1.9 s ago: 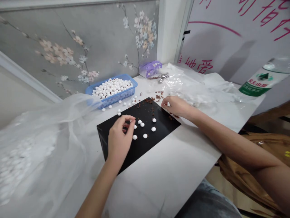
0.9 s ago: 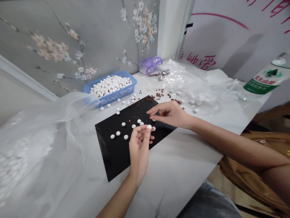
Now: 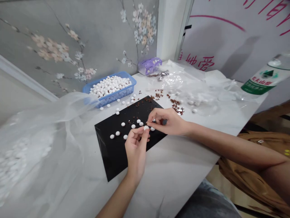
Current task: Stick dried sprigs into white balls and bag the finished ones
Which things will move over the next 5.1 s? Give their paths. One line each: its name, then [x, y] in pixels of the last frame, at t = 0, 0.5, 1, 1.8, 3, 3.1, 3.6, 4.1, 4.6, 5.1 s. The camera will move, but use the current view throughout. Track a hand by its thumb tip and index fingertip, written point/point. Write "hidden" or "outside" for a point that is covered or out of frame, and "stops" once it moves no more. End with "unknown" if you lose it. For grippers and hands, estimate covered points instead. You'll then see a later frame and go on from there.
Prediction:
white ball: [146, 128] [146, 128] [147, 130] [126, 123] hidden hidden hidden [122, 124] stops
white ball: [117, 113] [117, 113] [117, 113] [117, 113] hidden hidden [123, 108] [149, 122] stops
brown dried sprig: hidden hidden hidden hidden hidden hidden [157, 106] [149, 117] [148, 119] [148, 120]
left hand: [148, 130]/[146, 130] [148, 130]/[146, 129] [149, 131]/[147, 130] [127, 124]/[125, 124] [127, 108]/[129, 107] [124, 105]/[126, 104] [125, 109]/[124, 106] [152, 123]/[149, 122] [152, 124]/[148, 125] [151, 124]/[146, 123]
right hand: [151, 125]/[151, 124] [151, 126]/[151, 125] [150, 129]/[153, 127] [179, 107]/[176, 104] [167, 109]/[166, 109] [167, 109]/[165, 109] [161, 108]/[160, 108] [151, 118]/[151, 118] [151, 120]/[150, 120] [151, 126]/[150, 122]

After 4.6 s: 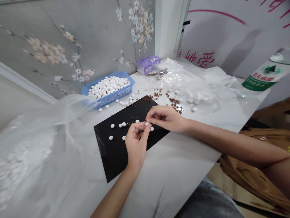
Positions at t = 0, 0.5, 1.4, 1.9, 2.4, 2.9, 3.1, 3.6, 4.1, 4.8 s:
white ball: [147, 124] [146, 124] [146, 125] [144, 122] [124, 110] stops
white ball: [107, 107] [107, 107] [107, 107] [107, 107] [107, 107] [108, 105] [115, 108] [151, 124] [147, 125] [147, 125]
left hand: [150, 125]/[146, 126] [149, 125]/[144, 124] [148, 126]/[145, 127] [145, 123]/[142, 124] [118, 118]/[116, 118] [107, 110]/[106, 107] [102, 111]/[104, 109] [149, 126]/[147, 123] [149, 126]/[147, 123] [149, 126]/[146, 125]
right hand: [148, 121]/[148, 121] [149, 127]/[147, 123] [148, 127]/[146, 126] [156, 115]/[153, 111] unknown

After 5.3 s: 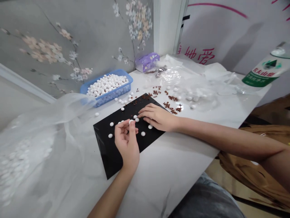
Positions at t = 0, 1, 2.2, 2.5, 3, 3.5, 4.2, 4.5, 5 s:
white ball: [131, 122] [129, 121] [132, 121] [136, 121] [142, 121] [144, 122] [145, 125] [143, 123] [138, 122]
brown dried sprig: hidden hidden [144, 111] [143, 109] [144, 114] [144, 118] [145, 122] [144, 121] [139, 120]
left hand: [133, 122]/[130, 122] [132, 122]/[130, 122] [135, 121]/[133, 122] [139, 122]/[137, 122] [146, 125]/[141, 120] [147, 126]/[144, 124] [148, 128]/[146, 126] [146, 127]/[145, 125] [141, 124]/[138, 124]
right hand: [144, 120]/[137, 120] [146, 118]/[142, 121] [147, 113]/[146, 109] [147, 106]/[145, 107] [146, 113]/[144, 115] [146, 119]/[144, 117] [146, 122]/[147, 123] [144, 120]/[145, 122] [152, 110]/[150, 111]

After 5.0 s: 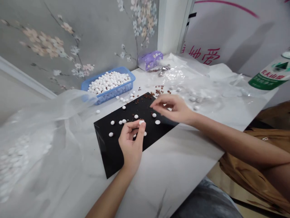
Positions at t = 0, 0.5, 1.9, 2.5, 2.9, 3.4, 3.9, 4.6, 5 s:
white ball: [142, 122] [128, 118] hidden hidden hidden hidden hidden hidden hidden
white ball: hidden hidden [149, 128] [146, 127] [145, 127] [146, 128] [145, 127] [137, 116] [133, 110]
brown dried sprig: hidden hidden [149, 114] [145, 124] [145, 124] [145, 126] [145, 124] hidden hidden
left hand: [143, 124]/[140, 124] [131, 118]/[127, 117] [152, 131]/[147, 125] [147, 129]/[146, 128] [146, 129]/[146, 128] [146, 130]/[146, 128] [145, 129]/[144, 128] [123, 118]/[121, 113] [121, 101]/[124, 99]
right hand: [155, 109]/[153, 110] [155, 113]/[150, 114] [150, 115]/[150, 115] [149, 125]/[147, 126] [149, 130]/[147, 125] [149, 131]/[148, 128] [152, 122]/[151, 117] [171, 108]/[168, 110] [166, 98]/[164, 101]

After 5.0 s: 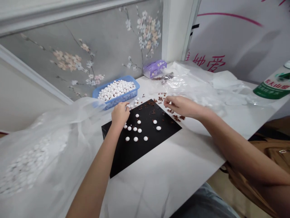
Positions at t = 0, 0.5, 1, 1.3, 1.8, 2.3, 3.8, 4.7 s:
white ball: hidden [127, 106] [146, 129] [144, 129] [148, 129] [148, 130] [134, 124] [134, 124]
white ball: hidden hidden hidden hidden hidden hidden [127, 114] [145, 122]
brown dried sprig: hidden hidden hidden [150, 121] [150, 127] [149, 128] hidden hidden
left hand: [127, 107]/[130, 105] [130, 108]/[131, 106] [149, 131]/[146, 126] [143, 128]/[145, 126] [149, 131]/[147, 130] [148, 131]/[148, 130] [126, 114]/[128, 111] [147, 125]/[145, 122]
right hand: [168, 105]/[166, 108] [163, 102]/[161, 102] [155, 116]/[149, 118] [152, 121]/[149, 123] [150, 128]/[152, 130] [150, 131]/[152, 130] [170, 112]/[169, 113] [151, 118]/[154, 121]

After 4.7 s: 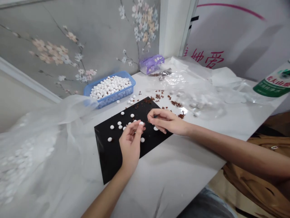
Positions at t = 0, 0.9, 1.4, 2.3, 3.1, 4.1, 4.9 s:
white ball: [141, 124] [143, 126] [144, 127] [120, 124] hidden hidden hidden
white ball: hidden hidden hidden hidden [129, 102] [146, 135] [145, 134]
brown dried sprig: hidden hidden hidden hidden [156, 111] [149, 120] [144, 131]
left hand: [143, 127]/[141, 123] [145, 129]/[143, 124] [146, 130]/[145, 126] [124, 124]/[125, 124] [130, 102]/[131, 101] [151, 139]/[145, 134] [148, 136]/[145, 135]
right hand: [148, 119]/[151, 122] [146, 125]/[149, 127] [146, 127]/[150, 127] [164, 117]/[160, 116] [159, 112]/[159, 114] [153, 122]/[151, 123] [151, 136]/[145, 134]

